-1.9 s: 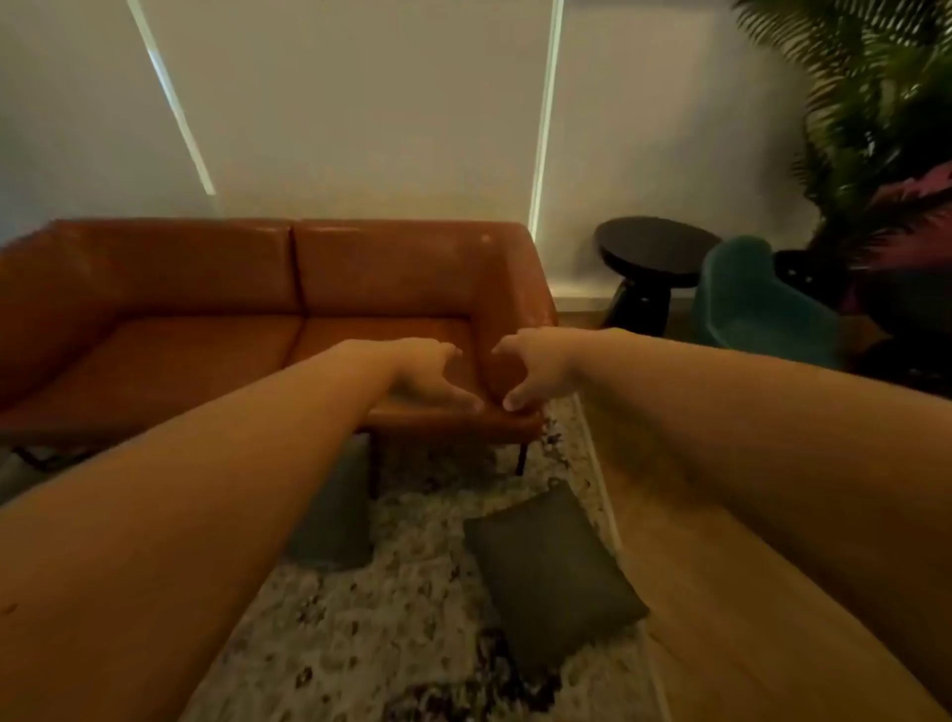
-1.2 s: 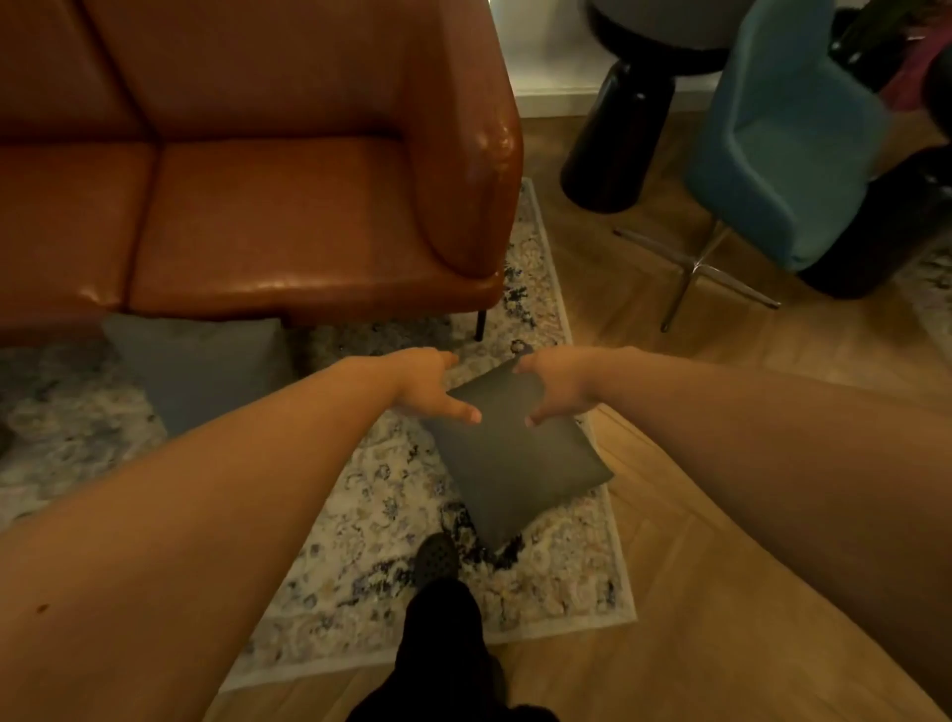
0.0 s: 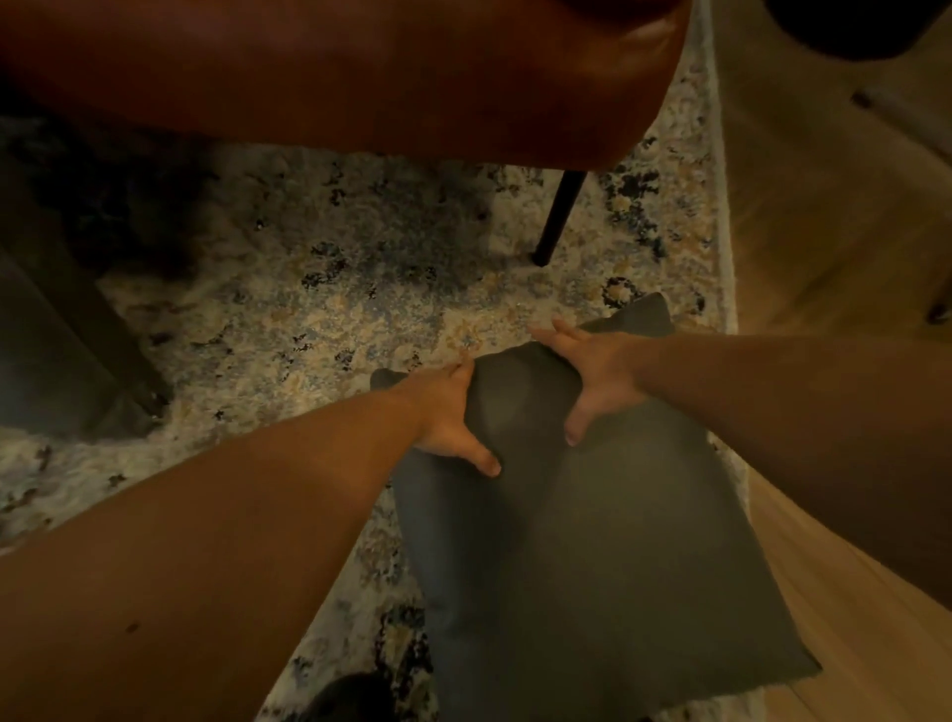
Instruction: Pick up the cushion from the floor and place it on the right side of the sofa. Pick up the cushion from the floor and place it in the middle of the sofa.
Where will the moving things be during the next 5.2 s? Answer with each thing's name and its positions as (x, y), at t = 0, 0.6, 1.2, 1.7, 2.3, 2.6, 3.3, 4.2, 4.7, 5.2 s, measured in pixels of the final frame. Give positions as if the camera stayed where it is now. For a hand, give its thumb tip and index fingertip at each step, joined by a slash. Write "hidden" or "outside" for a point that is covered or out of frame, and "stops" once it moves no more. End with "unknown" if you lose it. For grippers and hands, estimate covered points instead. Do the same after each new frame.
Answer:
grey square cushion: (588, 536) (586, 576) (571, 573) (316, 282) hidden hidden outside outside outside outside
left hand: (507, 471)/(478, 358) (533, 526)/(490, 411) (562, 629)/(509, 460) unknown
right hand: (564, 445)/(529, 327) (575, 510)/(552, 399) (640, 618)/(602, 441) unknown

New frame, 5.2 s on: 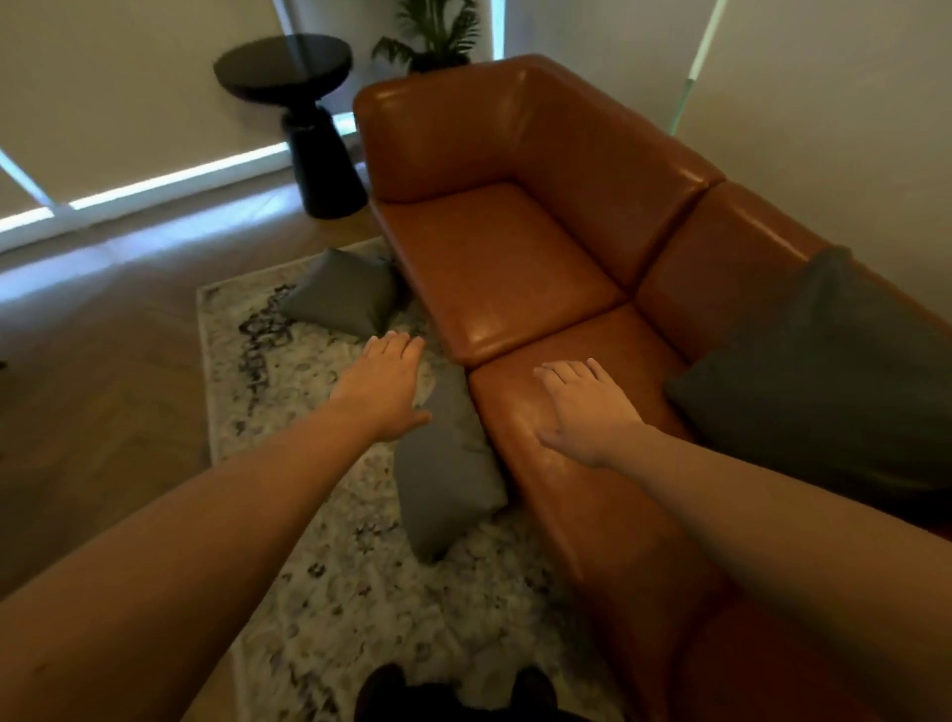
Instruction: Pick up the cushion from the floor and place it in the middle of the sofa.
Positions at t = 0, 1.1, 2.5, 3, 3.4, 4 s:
grey square cushion: (443, 462) (443, 462) (434, 464) (416, 399) (436, 285) (559, 197)
left hand: (439, 412)/(420, 328) (388, 366)/(416, 316) (414, 430)/(458, 420) (382, 361)/(424, 347) (400, 250)/(447, 227) (536, 178)/(576, 150)
right hand: (530, 424)/(531, 363) (422, 391)/(452, 368) (425, 476)/(464, 462) (401, 406)/(453, 389) (427, 294)/(496, 267) (577, 208)/(629, 171)

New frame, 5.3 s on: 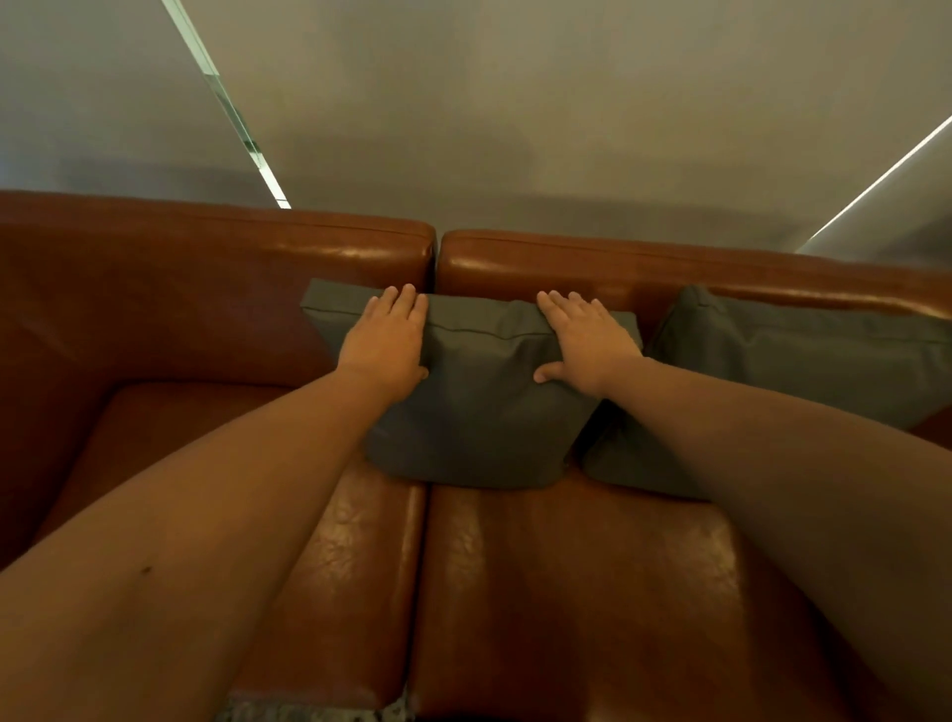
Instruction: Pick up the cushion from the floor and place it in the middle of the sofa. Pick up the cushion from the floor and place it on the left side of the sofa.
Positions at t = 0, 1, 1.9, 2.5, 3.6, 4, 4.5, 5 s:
grey square cushion: (473, 387) (493, 351) stops
left hand: (429, 364)/(421, 284) (168, 567)/(94, 463) outside outside outside outside outside outside
right hand: (532, 372)/(541, 285) (303, 493)/(239, 422) outside outside outside outside outside outside

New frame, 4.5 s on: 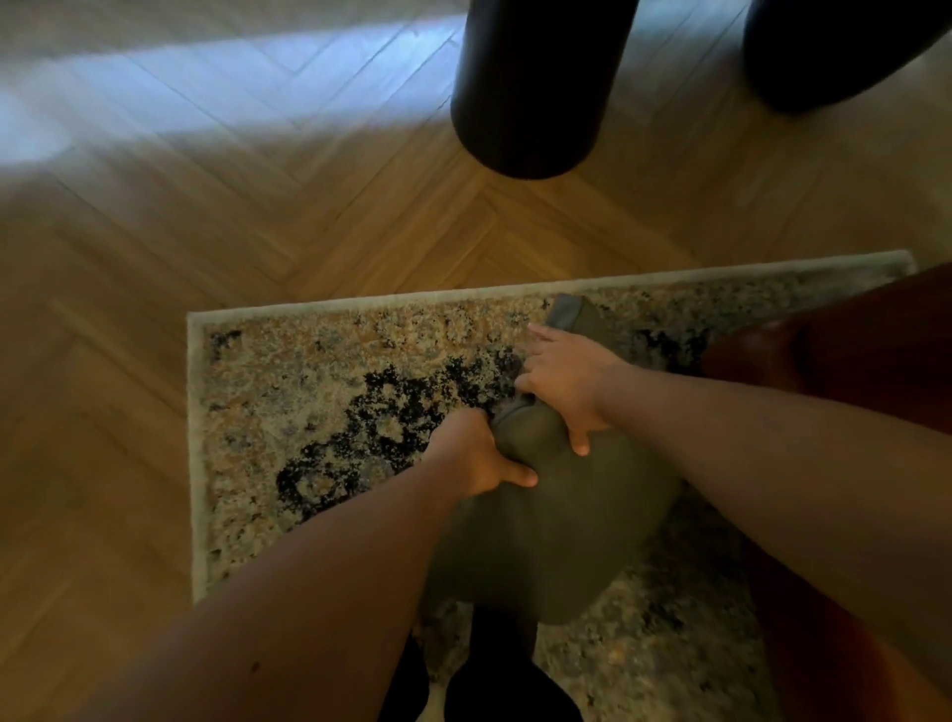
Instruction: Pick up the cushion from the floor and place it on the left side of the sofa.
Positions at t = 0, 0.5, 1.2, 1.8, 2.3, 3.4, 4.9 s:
grey square cushion: (543, 499) (595, 397) hidden hidden hidden outside hidden
left hand: (535, 482)/(493, 447) (664, 402)/(585, 227) unknown
right hand: (576, 459)/(520, 384) (768, 444)/(765, 209) unknown

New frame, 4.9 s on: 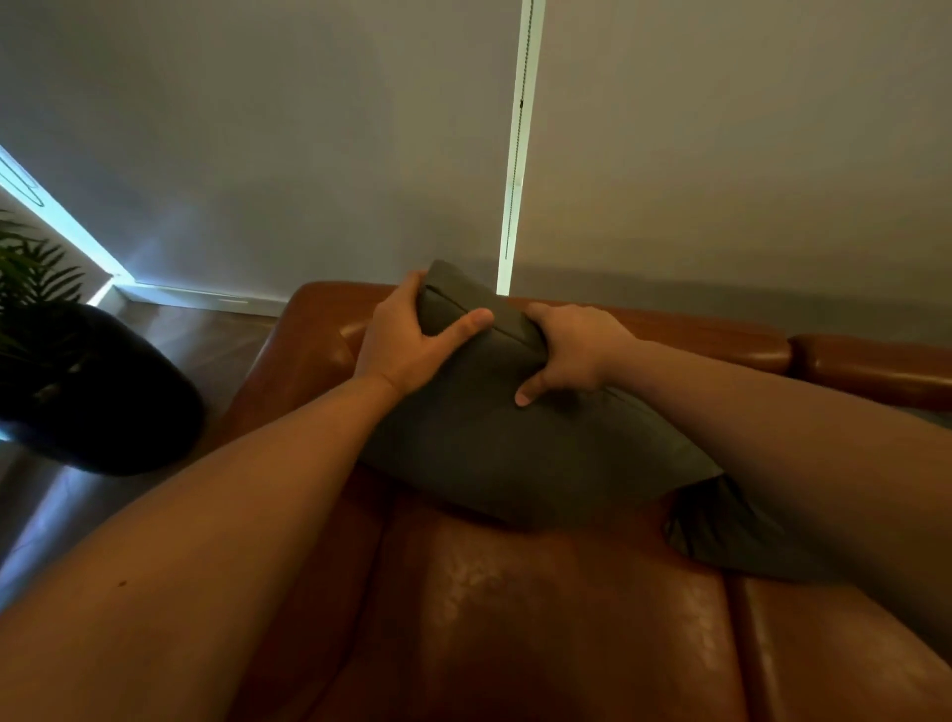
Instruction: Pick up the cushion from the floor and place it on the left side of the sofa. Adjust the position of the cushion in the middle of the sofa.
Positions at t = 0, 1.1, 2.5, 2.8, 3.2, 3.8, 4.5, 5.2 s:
grey square cushion: (513, 417) (530, 482) (516, 437) (520, 435) (511, 431) (504, 438) stops
left hand: (487, 314)/(451, 280) (517, 525)/(522, 421) (476, 435)/(452, 381) (473, 423)/(451, 374) (470, 411)/(455, 364) (535, 393)/(517, 340) (714, 493)/(704, 411) outside
right hand: (513, 401)/(518, 328) (526, 522)/(531, 419) (574, 450)/(580, 374) (578, 435)/(585, 374) (578, 389)/(583, 372) (622, 403)/(619, 365) (794, 544)/(794, 480) outside

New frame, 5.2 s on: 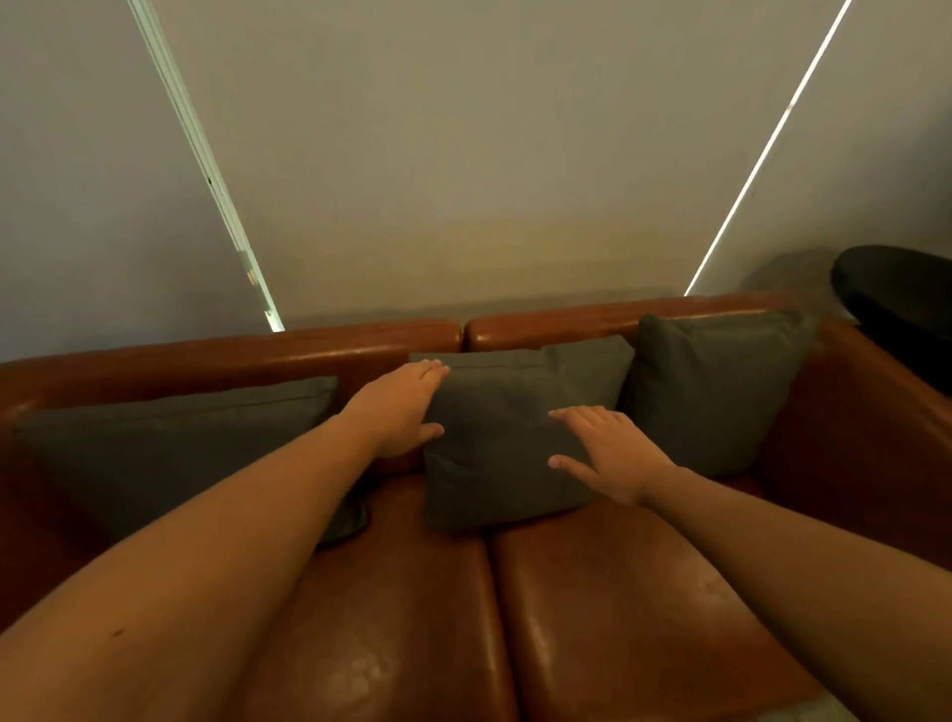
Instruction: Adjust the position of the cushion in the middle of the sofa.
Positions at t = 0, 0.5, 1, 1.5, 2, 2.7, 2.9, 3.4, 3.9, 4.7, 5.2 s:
grey square cushion: (518, 435) (518, 435) (523, 431) (524, 448) (515, 455) (491, 473) (490, 475) (480, 469) (487, 457) (504, 512) (503, 515)
left hand: (446, 423)/(447, 353) (496, 426)/(493, 360) (505, 414)/(485, 348) (502, 442)/(481, 377) (497, 450)/(476, 387) (527, 435)/(508, 387) (510, 429)/(493, 349) (496, 434)/(439, 373) (475, 465)/(421, 412) (513, 533)/(458, 459) (507, 530)/(462, 481)
right hand: (547, 455)/(548, 409) (576, 450)/(566, 404) (578, 406)/(566, 367) (597, 418)/(583, 355) (597, 425)/(580, 365) (549, 456)/(512, 391) (518, 448)/(502, 391) (497, 434)/(475, 359) (523, 394)/(506, 363) (585, 441)/(569, 400) (509, 533)/(464, 474)

